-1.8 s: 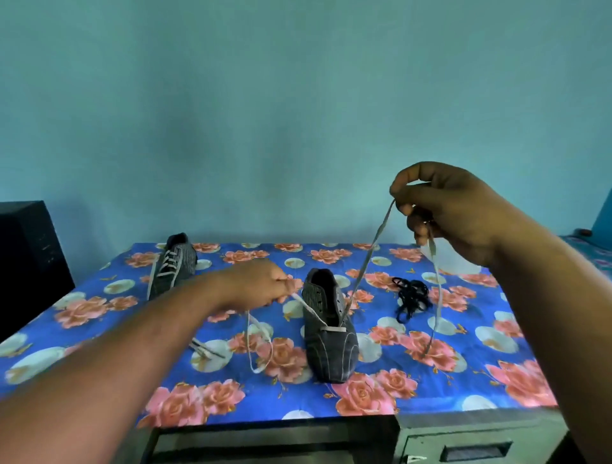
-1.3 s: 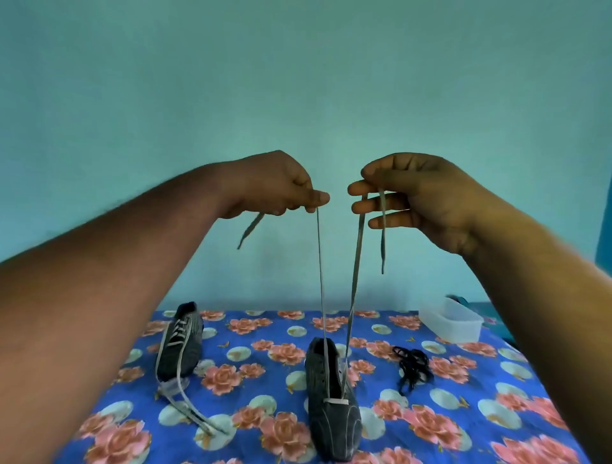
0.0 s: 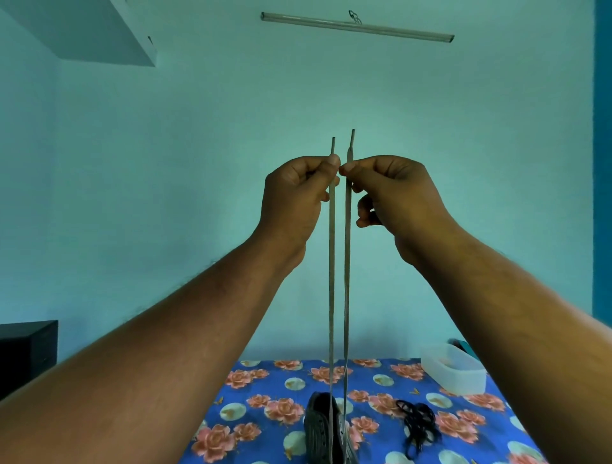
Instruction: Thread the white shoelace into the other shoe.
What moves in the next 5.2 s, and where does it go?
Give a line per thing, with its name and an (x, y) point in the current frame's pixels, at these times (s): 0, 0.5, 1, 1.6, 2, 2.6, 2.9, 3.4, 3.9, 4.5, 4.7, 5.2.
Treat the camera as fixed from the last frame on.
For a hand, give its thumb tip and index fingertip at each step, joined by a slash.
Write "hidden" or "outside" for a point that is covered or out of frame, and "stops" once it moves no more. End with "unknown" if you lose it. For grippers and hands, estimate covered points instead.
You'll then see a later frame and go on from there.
white shoelace: (346, 297) (348, 297) (340, 458) outside (332, 451) (321, 428) (315, 426) (317, 425) (320, 427) stops
black striped shoe with empty eyelets: (329, 435) (329, 435) (329, 435) (335, 458) (326, 444) (319, 430) stops
left hand: (330, 157)/(337, 165) (329, 151)/(337, 160) (309, 332)/(306, 341) (323, 434)/(312, 447) (314, 416)/(310, 420) (312, 409)/(294, 422) (312, 443)/(299, 446) (309, 430)/(301, 439) (300, 431)/(289, 437) (315, 424)/(313, 421) (309, 425)/(304, 433) (309, 411)/(295, 437)
right hand: (349, 163)/(343, 176) (357, 153)/(349, 161) (375, 317)/(372, 324) (340, 424)/(344, 440) (329, 414)/(333, 424) (330, 396)/(343, 407) (319, 435)/(326, 434) (321, 428)/(329, 433) (329, 419)/(327, 415) (328, 425)/(328, 417) (334, 423)/(336, 427) (352, 403)/(354, 414)

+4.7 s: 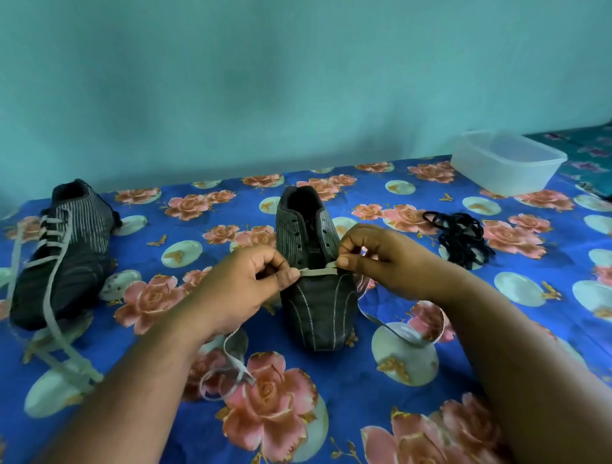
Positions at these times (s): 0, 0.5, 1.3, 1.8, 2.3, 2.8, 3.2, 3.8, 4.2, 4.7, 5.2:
white shoelace: (318, 272) (319, 273) (328, 274) (312, 282) (312, 286) (324, 273) stops
left hand: (298, 272)/(290, 280) (295, 253)/(276, 287) (320, 263)/(284, 231) (313, 259)/(292, 231) (315, 264)/(298, 235) (288, 253)/(292, 254) (234, 233)/(238, 237) (298, 261)/(288, 267) (205, 239)/(196, 247) (278, 247)/(264, 258) (275, 239)/(271, 248)
right hand: (339, 261)/(343, 267) (369, 229)/(372, 243) (361, 224)/(357, 221) (316, 257)/(317, 262) (315, 259)/(314, 261) (325, 236)/(322, 234) (326, 246)/(335, 226) (330, 235)/(336, 230) (332, 241)/(339, 232) (329, 237)/(339, 231) (328, 233)/(339, 231)

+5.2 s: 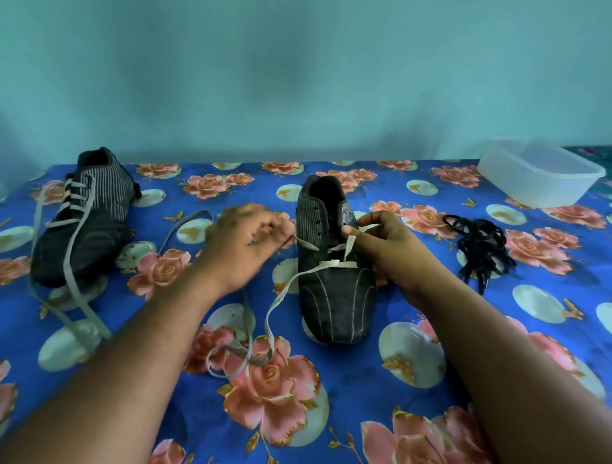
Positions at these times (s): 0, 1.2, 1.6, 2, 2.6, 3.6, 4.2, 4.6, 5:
white shoelace: (337, 264) (326, 268) (322, 267) (322, 266) (322, 264) (324, 262) (320, 259) (345, 259) (361, 243)
left hand: (292, 224)/(286, 233) (316, 248)/(304, 251) (308, 230)/(292, 263) (312, 250)/(298, 246) (317, 245)/(294, 255) (253, 238)/(260, 237) (312, 237)/(318, 226) (338, 252)/(335, 251) (339, 257)/(336, 252)
right hand: (345, 225)/(356, 224) (332, 253)/(328, 255) (325, 257)/(328, 258) (324, 256)/(324, 254) (323, 252)/(329, 257) (329, 254)/(329, 252) (322, 261)/(324, 255) (367, 203)/(358, 210) (433, 192)/(434, 196)

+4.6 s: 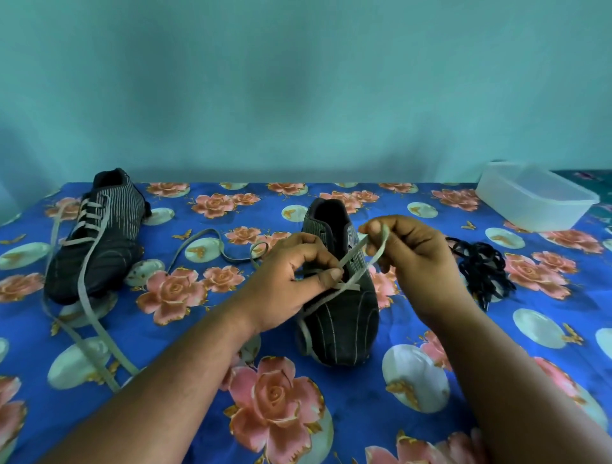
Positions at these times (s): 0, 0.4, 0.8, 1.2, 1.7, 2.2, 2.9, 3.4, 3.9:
white shoelace: (350, 281) (364, 265) (365, 272) (360, 272) (353, 284) (360, 255) (347, 247) (347, 231) (351, 283)
left hand: (343, 274)/(340, 273) (344, 280)/(341, 274) (345, 284)/(343, 276) (337, 265)/(348, 276) (351, 276)/(346, 278) (351, 265)/(346, 263) (301, 245)/(300, 260) (307, 216)/(306, 240) (373, 241)/(371, 226)
right hand: (370, 228)/(362, 235) (434, 217)/(434, 221) (471, 221)/(467, 218) (448, 235)/(452, 218) (354, 272)/(352, 272) (380, 254)/(386, 274) (404, 223)/(402, 252) (388, 233)/(387, 254) (374, 249)/(377, 264)

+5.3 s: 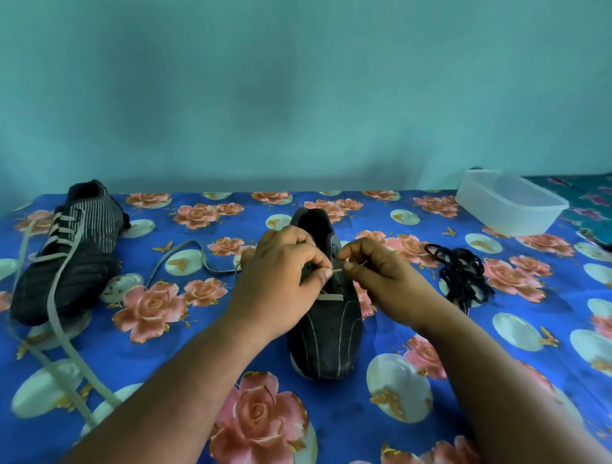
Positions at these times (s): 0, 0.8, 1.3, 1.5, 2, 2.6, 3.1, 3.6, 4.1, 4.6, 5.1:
white shoelace: (331, 296) (335, 298) (337, 298) (337, 298) (346, 281) (326, 296) stops
left hand: (330, 266)/(330, 266) (322, 283)/(321, 280) (332, 279)/(330, 284) (335, 282)/(332, 281) (339, 297)/(313, 226) (333, 316)/(305, 228) (334, 319)/(305, 229) (334, 320)/(306, 230) (334, 319)/(306, 228) (320, 288)/(301, 251) (307, 290)/(304, 293)
right hand: (344, 266)/(339, 259) (338, 277)/(348, 266) (350, 283)/(346, 279) (347, 285)/(347, 284) (394, 248)/(391, 249) (349, 281)/(351, 280) (390, 245)/(397, 228) (395, 245)/(401, 248) (351, 283)/(350, 280) (359, 281)/(356, 270) (353, 281)/(353, 283)

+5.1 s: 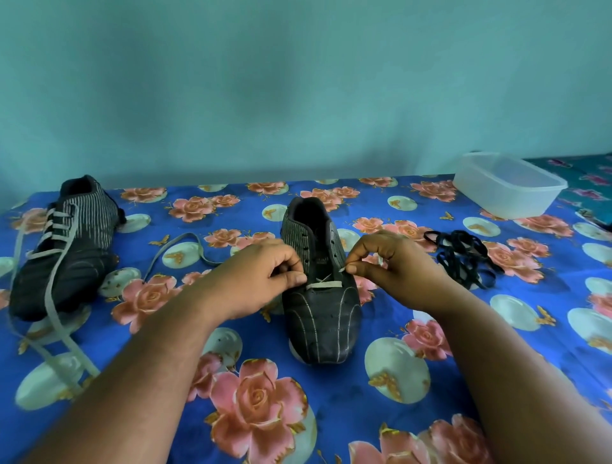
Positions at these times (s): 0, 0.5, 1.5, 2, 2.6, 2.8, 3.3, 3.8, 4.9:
white shoelace: (325, 284) (334, 284) (330, 284) (332, 284) (333, 285) (334, 284) (335, 284) (324, 284) (313, 280)
left hand: (304, 278)/(300, 281) (327, 270)/(327, 280) (325, 268)/(322, 282) (332, 268)/(326, 282) (330, 277)/(330, 276) (339, 271)/(337, 282) (337, 273)/(332, 276) (300, 255)/(285, 263) (294, 266)/(291, 262)
right hand: (349, 268)/(349, 270) (346, 272)/(343, 264) (341, 258)/(354, 275) (339, 266)/(354, 279) (343, 271)/(342, 267) (343, 268)/(348, 265) (340, 270)/(348, 277) (346, 264)/(346, 268) (318, 261)/(315, 263)

